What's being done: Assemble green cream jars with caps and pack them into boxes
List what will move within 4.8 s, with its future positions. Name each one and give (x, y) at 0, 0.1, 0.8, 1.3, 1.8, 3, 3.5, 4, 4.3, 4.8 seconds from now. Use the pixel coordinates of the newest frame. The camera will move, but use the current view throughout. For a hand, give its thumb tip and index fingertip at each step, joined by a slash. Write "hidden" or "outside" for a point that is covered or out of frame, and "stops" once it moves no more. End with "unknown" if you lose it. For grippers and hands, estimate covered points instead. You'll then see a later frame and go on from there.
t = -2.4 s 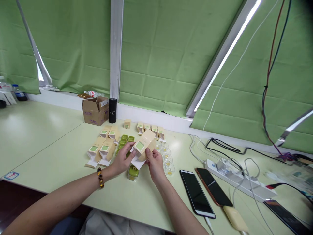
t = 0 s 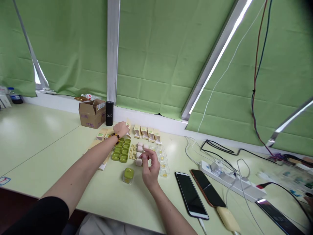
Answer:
green jar cap: (129, 173) (129, 173) (129, 173) (129, 171) (137, 150) (140, 152) (144, 152) (138, 157) (139, 156) (133, 155)
clear jar base: (128, 179) (128, 179) (128, 179) (129, 177) (139, 155) (139, 159) (139, 154) (143, 160) (144, 157) (137, 158)
pale pink inner jar cup: hidden hidden hidden hidden hidden hidden (141, 152) (142, 159) (144, 157) (137, 152)
left hand: (129, 126)/(125, 128) (130, 127)/(126, 128) (131, 132)/(131, 132) (128, 179)/(132, 172) (140, 153)/(138, 151) (132, 152)/(137, 148) (132, 153)/(134, 150) (137, 161)/(137, 153) (134, 156)/(135, 154) (133, 151)/(131, 153)
right hand: (144, 155)/(144, 151) (145, 155)/(143, 151) (149, 152)/(147, 150) (143, 152)/(142, 150) (136, 160)/(143, 149) (138, 159)/(144, 148) (143, 158)/(142, 148) (141, 162)/(141, 152) (142, 161)/(146, 152) (134, 162)/(139, 150)

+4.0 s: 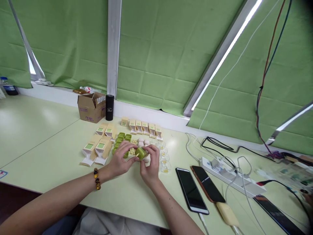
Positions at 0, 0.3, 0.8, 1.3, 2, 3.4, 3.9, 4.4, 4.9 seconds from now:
green jar cap: (140, 153) (141, 152) (135, 150) (128, 141) (130, 143) (142, 150) stops
clear jar base: (145, 156) (146, 153) (139, 154) (137, 155) (126, 168) (127, 172) stops
pale pink inner jar cup: (144, 155) (146, 153) (139, 148) (133, 144) (132, 144) (137, 150) (138, 150) (138, 151) (138, 153)
left hand: (139, 157)/(138, 149) (136, 152)/(137, 150) (134, 147)/(132, 149) (128, 139)/(125, 141) (131, 144)/(129, 142) (135, 153)/(141, 145) (135, 153)/(142, 146) (136, 154)/(142, 146) (136, 155)/(144, 150)
right hand: (142, 158)/(143, 148) (144, 157)/(149, 148) (135, 157)/(141, 146) (136, 158)/(141, 147) (129, 168)/(130, 159) (143, 151)/(142, 144) (143, 150)/(140, 142) (141, 152)/(138, 145) (141, 153)/(138, 145)

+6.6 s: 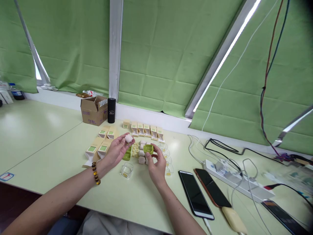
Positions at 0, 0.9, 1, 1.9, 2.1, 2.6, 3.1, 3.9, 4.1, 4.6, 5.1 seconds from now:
green jar cap: (148, 149) (155, 147) (157, 146) (160, 145) (160, 145) (159, 145) (145, 151) (144, 152) (144, 152) (142, 154) (141, 155)
pale pink inner jar cup: (129, 138) (139, 153) (141, 158) hidden hidden (149, 169) hidden hidden hidden hidden hidden
left hand: (127, 137)/(128, 134) (140, 155)/(140, 148) (142, 159)/(144, 156) (151, 168)/(148, 169) (152, 169)/(149, 169) (147, 159)/(148, 158) (136, 154)/(140, 151) (137, 156)/(139, 158) (136, 155)/(137, 152) (136, 153)/(139, 150) (136, 153)/(138, 154)
right hand: (148, 151)/(151, 144) (154, 149)/(159, 142) (155, 149)/(161, 142) (159, 147)/(164, 142) (159, 147)/(163, 142) (159, 148)/(162, 140) (146, 155)/(149, 147) (140, 157)/(145, 147) (141, 156)/(145, 147) (141, 159)/(143, 147) (140, 160)/(141, 149)

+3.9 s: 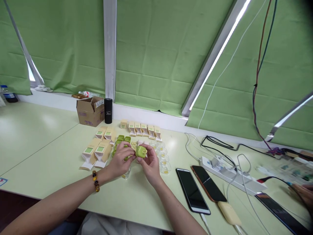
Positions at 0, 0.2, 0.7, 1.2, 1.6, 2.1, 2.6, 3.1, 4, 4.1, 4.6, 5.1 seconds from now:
green jar cap: (141, 151) (142, 151) (139, 153) (138, 155) (138, 155) (140, 152) (137, 153) (138, 157) (138, 155) (138, 155) (134, 148) (127, 139)
left hand: (135, 155)/(136, 157) (133, 154)/(134, 151) (134, 153)/(137, 149) (133, 153)/(135, 153) (133, 153)/(135, 154) (133, 154)/(135, 145) (137, 157)/(137, 147) (136, 158)/(139, 151) (134, 156)/(138, 149) (135, 156)/(137, 149) (131, 150)/(133, 143) (126, 142)/(126, 137)
right hand: (138, 157)/(142, 147) (138, 156)/(142, 146) (138, 158)/(140, 146) (138, 159)/(138, 149) (137, 159)/(137, 149) (141, 157)/(143, 144) (141, 159)/(140, 149) (142, 156)/(136, 155) (142, 157)/(138, 159) (143, 157)/(138, 159) (143, 159)/(138, 160) (138, 157)/(135, 159)

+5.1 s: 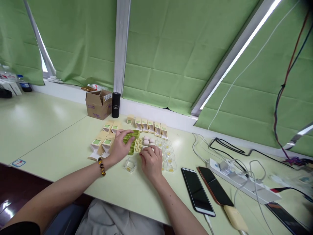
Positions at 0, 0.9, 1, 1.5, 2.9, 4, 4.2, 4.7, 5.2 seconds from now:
green jar cap: (134, 134) (134, 134) (133, 134) (133, 130) (129, 159) stops
clear jar base: (130, 166) (130, 166) (130, 166) (130, 164) (155, 148) (173, 176) (172, 176) hidden hidden
left hand: (133, 137)/(133, 132) (133, 132)/(131, 138) (132, 132)/(131, 137) (131, 132)/(129, 136) (127, 160)/(125, 161) (131, 142)/(133, 143) stops
right hand: (143, 152)/(140, 154) (141, 156)/(139, 158) (143, 153)/(140, 155) (134, 164)/(134, 162) (159, 146)/(159, 150) (181, 183)/(174, 182) (182, 183)/(174, 179) (158, 169)/(154, 164) (156, 165)/(152, 164)

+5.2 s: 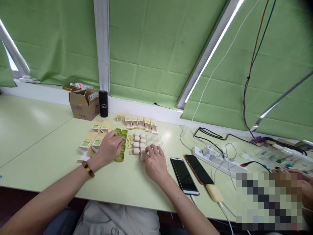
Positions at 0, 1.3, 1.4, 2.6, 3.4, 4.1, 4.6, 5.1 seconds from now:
cream carton with green label: (120, 118) (119, 118) (120, 118) (132, 135) (131, 142) (135, 141) (130, 140) (134, 144)
left hand: (122, 141)/(124, 142) (122, 119)/(121, 110) (123, 119)/(122, 111) (128, 137)/(129, 122) (129, 144)/(128, 131) (128, 145)/(130, 134) (133, 146)/(129, 133) (129, 148)/(137, 138)
right hand: (148, 159)/(144, 158) (122, 172)/(118, 167) (121, 171)/(118, 166) (137, 139)/(131, 137) (131, 152)/(137, 138) (139, 148)/(139, 135) (135, 150)/(138, 137) (137, 151)/(141, 138)

